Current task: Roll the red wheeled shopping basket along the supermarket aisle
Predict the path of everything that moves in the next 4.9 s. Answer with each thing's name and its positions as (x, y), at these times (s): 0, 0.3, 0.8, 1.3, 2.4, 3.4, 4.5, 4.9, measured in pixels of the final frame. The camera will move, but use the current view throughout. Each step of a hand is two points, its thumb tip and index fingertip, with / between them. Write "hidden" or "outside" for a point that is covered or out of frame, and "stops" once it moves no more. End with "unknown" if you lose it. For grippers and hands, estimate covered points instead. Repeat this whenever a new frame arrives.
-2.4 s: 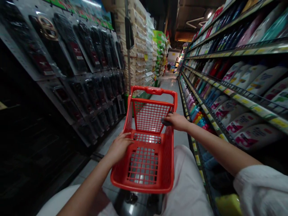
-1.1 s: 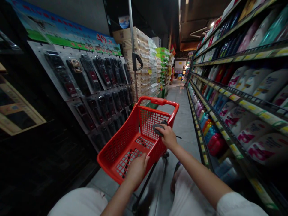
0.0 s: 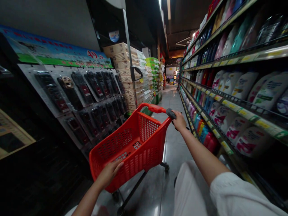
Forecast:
red wheeled shopping basket: (131, 150) (130, 147) (132, 142) (134, 141) stops
grey and yellow cleaning cloth: (171, 114) (178, 125) (174, 118) (172, 121) (164, 124) (165, 123) (161, 135) (161, 137)
left hand: (124, 162)/(123, 169) (123, 159)/(118, 169) (143, 143)/(141, 151) (144, 142)/(142, 150) (146, 139)/(145, 146) stops
right hand: (175, 120)/(172, 111) (177, 122)/(180, 118) (175, 117)/(176, 112) (172, 120)/(174, 113) (163, 133)/(159, 122) (164, 130)/(162, 119) (160, 132)/(164, 124) (160, 132)/(163, 125)

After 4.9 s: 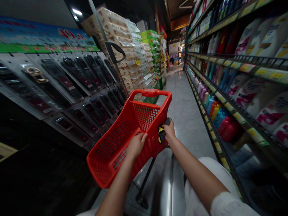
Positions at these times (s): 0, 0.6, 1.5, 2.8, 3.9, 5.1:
grey and yellow cleaning cloth: (164, 129) (162, 118) (161, 120) (162, 123) (167, 121) (160, 123)
left hand: (147, 134)/(146, 141) (147, 134)/(145, 140) (143, 131)/(145, 138) (144, 130)/(149, 134) unknown
right hand: (163, 124)/(166, 114) (160, 120)/(162, 112) (161, 129)/(156, 118) (163, 129)/(160, 119) (168, 123)/(166, 116) (158, 126)/(161, 115)

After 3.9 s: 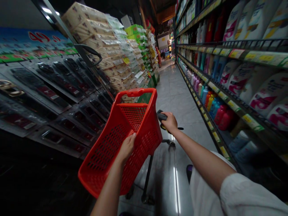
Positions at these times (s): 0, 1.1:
grey and yellow cleaning cloth: (162, 119) (156, 122)
right hand: (163, 121)/(160, 114) (154, 125)/(156, 114)

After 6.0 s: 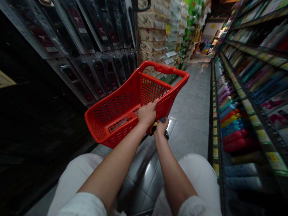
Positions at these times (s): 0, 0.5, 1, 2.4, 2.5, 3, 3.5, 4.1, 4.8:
grey and yellow cleaning cloth: (160, 125) (161, 125) (161, 117) (158, 118) (163, 112) (162, 109) (159, 112) (168, 106) (165, 104)
left hand: (154, 107)/(157, 99) (142, 112)/(145, 108) (144, 113)/(147, 109) (149, 110)/(150, 107) (150, 109)/(151, 107) (150, 111)/(151, 108) (151, 109)/(152, 107) (151, 110)/(152, 107) (151, 109)/(153, 109)
right hand: (158, 121)/(164, 116) (160, 120)/(163, 117) (161, 114)/(167, 108) (160, 113)/(165, 107) (163, 109)/(170, 102) (161, 108)/(165, 99) (158, 121)/(155, 109) (167, 108)/(169, 98) (163, 104)/(167, 96)

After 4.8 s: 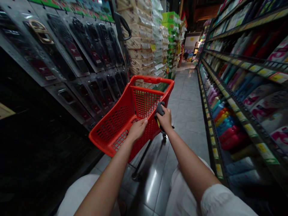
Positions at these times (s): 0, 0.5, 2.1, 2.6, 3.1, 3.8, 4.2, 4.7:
grey and yellow cleaning cloth: (160, 113) (152, 125) (148, 126) (145, 128) (145, 130) (154, 120) (140, 141) (151, 127)
left hand: (148, 120)/(150, 119) (147, 118)/(150, 118) (136, 125)/(145, 127) (136, 120)/(148, 122) (134, 120)/(146, 122) (135, 119)/(148, 122) (135, 120)/(147, 123) (151, 119)/(152, 115)
right hand: (158, 113)/(161, 105) (149, 126)/(150, 118) (149, 134)/(143, 123) (144, 136)/(137, 130) (146, 141)/(137, 135) (155, 126)/(150, 117) (145, 148)/(135, 139) (150, 130)/(153, 121)

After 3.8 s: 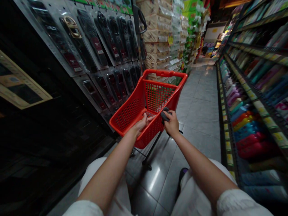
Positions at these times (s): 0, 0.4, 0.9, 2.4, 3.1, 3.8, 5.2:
grey and yellow cleaning cloth: (166, 115) (151, 134) (161, 122) hidden hidden (161, 119) hidden
left hand: (147, 112)/(159, 116) (147, 113)/(158, 118) (164, 113)/(164, 110) (157, 116)/(159, 110) (157, 115)/(160, 109) (158, 114)/(161, 108) (158, 112)/(160, 107)
right hand: (166, 121)/(162, 112) (154, 141)/(147, 131) (161, 125)/(164, 116) unknown

